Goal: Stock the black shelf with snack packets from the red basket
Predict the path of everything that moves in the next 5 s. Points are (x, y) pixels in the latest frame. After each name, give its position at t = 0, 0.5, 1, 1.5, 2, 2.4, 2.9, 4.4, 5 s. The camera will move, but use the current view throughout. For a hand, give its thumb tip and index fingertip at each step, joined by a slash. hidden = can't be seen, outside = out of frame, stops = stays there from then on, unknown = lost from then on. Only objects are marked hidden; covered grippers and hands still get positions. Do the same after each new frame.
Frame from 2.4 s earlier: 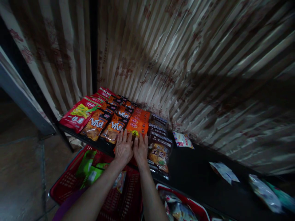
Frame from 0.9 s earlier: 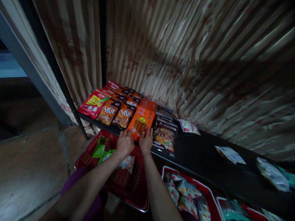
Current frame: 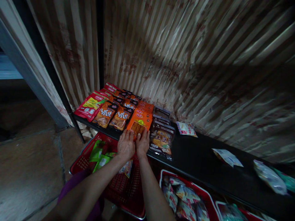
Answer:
left hand: (133, 141)/(133, 133) (136, 134)/(134, 126) (135, 133)/(133, 125) stops

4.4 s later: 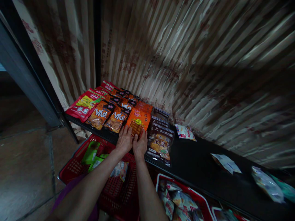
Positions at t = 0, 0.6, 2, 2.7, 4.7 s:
left hand: (131, 136)/(131, 128) (130, 136)/(131, 128) (132, 135)/(131, 126) (132, 135)/(131, 125) outside
right hand: (138, 135)/(144, 130) (138, 135)/(144, 130) (138, 134)/(144, 130) (137, 134)/(144, 129) outside

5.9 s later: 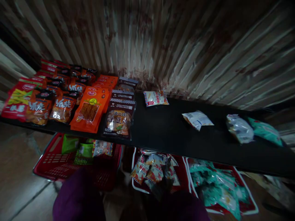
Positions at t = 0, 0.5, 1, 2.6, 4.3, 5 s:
small white snack packet with red lettering and striped edges: (156, 98) (156, 98) (156, 98) (156, 98) (164, 132) (163, 130)
left hand: (131, 194)/(135, 186) (145, 207)/(149, 198) unknown

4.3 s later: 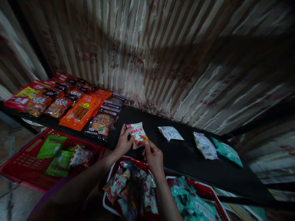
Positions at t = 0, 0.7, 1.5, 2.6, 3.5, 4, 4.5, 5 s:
small white snack packet with red lettering and striped edges: (137, 135) (139, 136) (144, 137) (141, 142) (134, 136) (139, 132) (136, 129) (136, 131)
right hand: (146, 142)/(141, 145) (147, 141)/(151, 136) (154, 134)/(152, 132) (151, 134)/(150, 134) (137, 140)/(139, 130) (142, 136)/(143, 130) (139, 139)/(143, 130) (140, 140)/(144, 131)

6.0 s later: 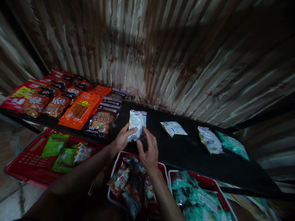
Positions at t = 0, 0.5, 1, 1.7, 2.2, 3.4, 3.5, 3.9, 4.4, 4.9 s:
small white snack packet with red lettering and striped edges: (137, 125) (144, 143) (143, 145) (143, 145) (135, 130) (147, 123) (149, 124) (147, 126) (143, 125) (140, 117)
left hand: (138, 129)/(138, 124) (142, 145)/(146, 139) (144, 142)/(146, 139) (143, 140)/(144, 139) (135, 125)/(135, 127) (141, 134)/(145, 127) (142, 136)/(147, 129) (138, 133)/(139, 126) (134, 131)/(134, 124) (130, 127)/(132, 120)
right hand: (139, 141)/(144, 128) (157, 131)/(155, 130) (156, 132)/(155, 134) (156, 132)/(154, 132) (144, 138)/(146, 130) (143, 136)/(149, 125) (144, 135)/(149, 126) (148, 133)/(148, 128) (143, 131)/(146, 127) (141, 122)/(145, 120)

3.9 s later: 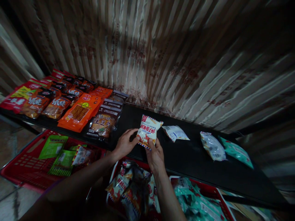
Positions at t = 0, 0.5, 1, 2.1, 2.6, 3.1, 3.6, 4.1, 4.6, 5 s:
small white snack packet with red lettering and striped edges: (149, 131) (145, 130) (143, 121) (133, 107) (133, 105) stops
left hand: (139, 138)/(140, 130) (135, 135)/(135, 128) (131, 131)/(134, 124) (131, 117)/(130, 111) (131, 117)/(130, 110) (131, 118)/(131, 111) (128, 138)/(134, 134) (121, 183)/(128, 178) (131, 189)/(136, 180) (129, 184)/(132, 176)
right hand: (150, 138)/(150, 132) (144, 136)/(147, 131) (142, 126)/(146, 124) (135, 110)/(137, 108) (135, 109)/(136, 108) (136, 115)/(141, 110) (135, 137)/(134, 132) (136, 186)/(133, 175) (142, 180)/(139, 169) (142, 176)/(138, 167)

